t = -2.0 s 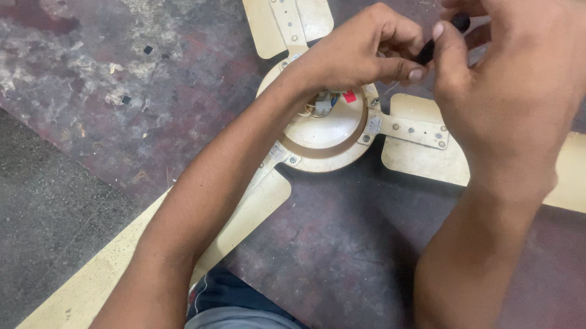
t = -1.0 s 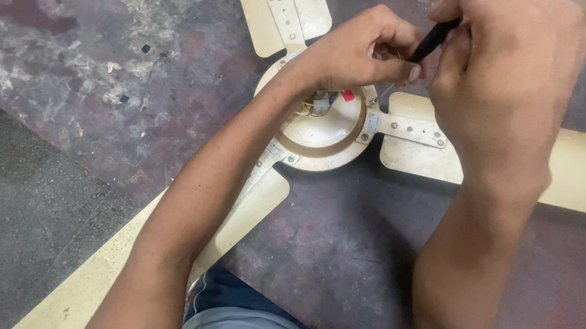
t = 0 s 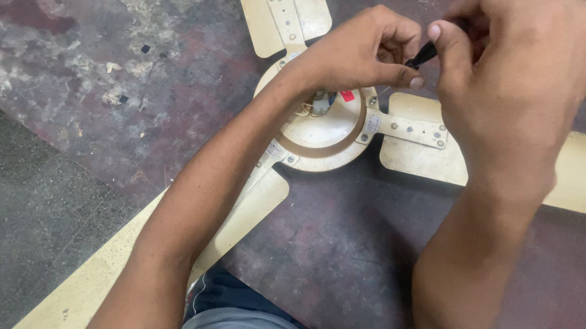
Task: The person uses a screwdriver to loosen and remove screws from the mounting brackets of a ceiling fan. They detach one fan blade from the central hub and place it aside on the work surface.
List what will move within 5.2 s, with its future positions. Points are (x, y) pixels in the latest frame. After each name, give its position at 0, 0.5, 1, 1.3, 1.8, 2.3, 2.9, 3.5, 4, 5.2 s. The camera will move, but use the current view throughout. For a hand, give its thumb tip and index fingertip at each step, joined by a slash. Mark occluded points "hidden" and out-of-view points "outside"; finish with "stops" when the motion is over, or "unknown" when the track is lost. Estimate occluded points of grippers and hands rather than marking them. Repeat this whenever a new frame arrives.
black-handled screwdriver: (418, 59) (423, 57) (409, 62) (415, 62) (422, 62) (412, 61) (413, 57) (414, 59) (432, 48) (407, 28)
left hand: (421, 89)/(395, 71) (421, 82)/(419, 76) (421, 95)/(399, 67) (422, 92)/(410, 70) (413, 88)/(406, 82) (416, 91)/(389, 63) (414, 82)/(407, 77) (420, 86)/(411, 73) (415, 85)/(417, 78) (412, 46)/(410, 46)
right hand: (453, 52)/(461, 48) (477, 56)/(448, 39) (446, 50)/(440, 33) (447, 43)/(442, 29) (448, 43)/(453, 32) (449, 42)/(451, 35) (459, 56)/(438, 22) (460, 49)/(446, 39) (429, 57)/(449, 32) (473, 25)/(465, 1)

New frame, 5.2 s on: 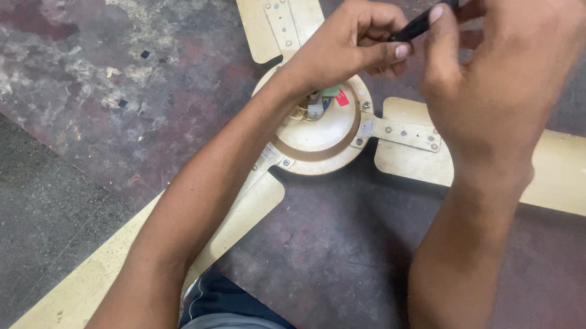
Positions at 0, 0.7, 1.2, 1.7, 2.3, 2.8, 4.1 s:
black-handled screwdriver: (401, 36) (369, 20) (372, 20) (377, 24) (377, 26) (377, 24) (412, 113)
small silver screw: (366, 105) hidden hidden (468, 89) stops
left hand: (406, 53)/(405, 53) (382, 24)/(379, 28) (382, 25)/(377, 34) (385, 32)/(377, 39) (384, 34)/(379, 40) (384, 33)/(378, 38) (365, 62)/(390, 70)
right hand: (462, 33)/(453, 11) (375, 104)/(369, 98) (416, 82)/(408, 76) (482, 93)/(474, 80) (487, 93)/(479, 84) (499, 69)/(497, 72) (432, 80)/(451, 87)

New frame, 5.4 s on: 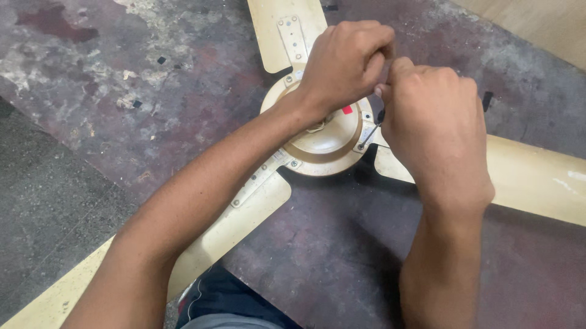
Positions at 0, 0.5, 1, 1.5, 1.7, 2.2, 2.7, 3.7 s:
black-handled screwdriver: (380, 119) (385, 110) (372, 136) (373, 132) (375, 128) (385, 131) (389, 118) (389, 121)
left hand: (375, 52)/(380, 52) (383, 44)/(383, 49) (382, 50)/(383, 53) (347, 106)/(374, 78) (355, 130)/(388, 87) (387, 139)/(398, 130) (389, 129)/(393, 132) (395, 133)/(409, 116)
right hand: (381, 83)/(400, 88) (389, 59)/(384, 90) (396, 81)/(395, 123) (408, 75)/(396, 116) (412, 68)/(391, 110) (395, 72)/(373, 101) (393, 86)/(416, 107) (401, 81)/(430, 103)

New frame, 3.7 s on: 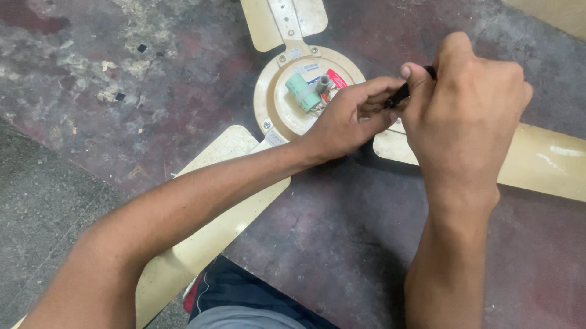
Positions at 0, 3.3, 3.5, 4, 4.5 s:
black-handled screwdriver: (393, 101) (389, 89) (386, 87) (388, 102) (391, 99)
left hand: (399, 113)/(412, 94) (391, 103)/(402, 88) (390, 101)/(397, 95) (386, 109)/(393, 103) (383, 112)/(395, 95)
right hand: (407, 56)/(440, 79) (426, 81)/(430, 83) (409, 77)/(415, 75) (392, 70)/(422, 90) (400, 69)/(435, 96)

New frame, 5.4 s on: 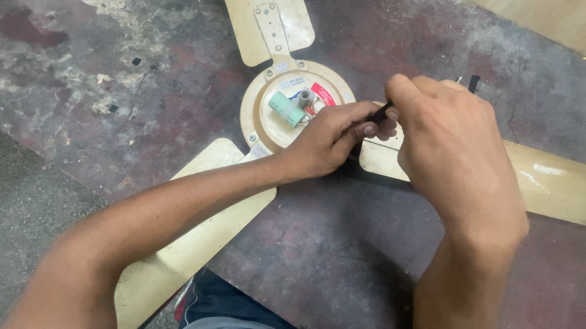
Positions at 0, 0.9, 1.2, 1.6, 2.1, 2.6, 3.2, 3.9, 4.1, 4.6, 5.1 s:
black-handled screwdriver: (377, 116) (377, 116) (363, 119) (378, 115) (379, 109) (381, 113) (384, 115) (377, 109) (377, 113) (382, 114) (381, 111)
right hand: (404, 110)/(405, 107) (378, 96)/(401, 112) (390, 121)/(384, 108) (387, 107)/(390, 100) (390, 84)/(412, 84) (384, 74)/(414, 91) (386, 83)/(417, 96) (378, 84)/(397, 86) (391, 96)/(400, 95) (388, 80)/(416, 81) (391, 79)/(421, 98)

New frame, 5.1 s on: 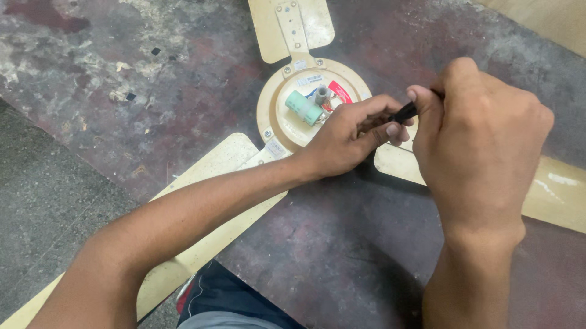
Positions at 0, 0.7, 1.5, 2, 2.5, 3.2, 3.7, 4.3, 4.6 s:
black-handled screwdriver: (401, 115) (397, 113) (392, 116) (396, 115) (387, 118) (395, 105) stops
left hand: (401, 131)/(412, 122) (393, 124)/(411, 101) (399, 132)/(404, 128) (400, 130)/(404, 131) (401, 127)/(413, 110) (395, 116)/(406, 120) (399, 120)/(404, 120) (394, 113)/(416, 101) (395, 113)/(410, 110)
right hand: (414, 84)/(445, 104) (430, 83)/(417, 76) (427, 104)/(410, 68) (419, 91)/(438, 97) (404, 106)/(409, 103) (416, 84)/(427, 82) (413, 75)/(429, 86) (425, 82)/(429, 84) (432, 85)/(424, 79)

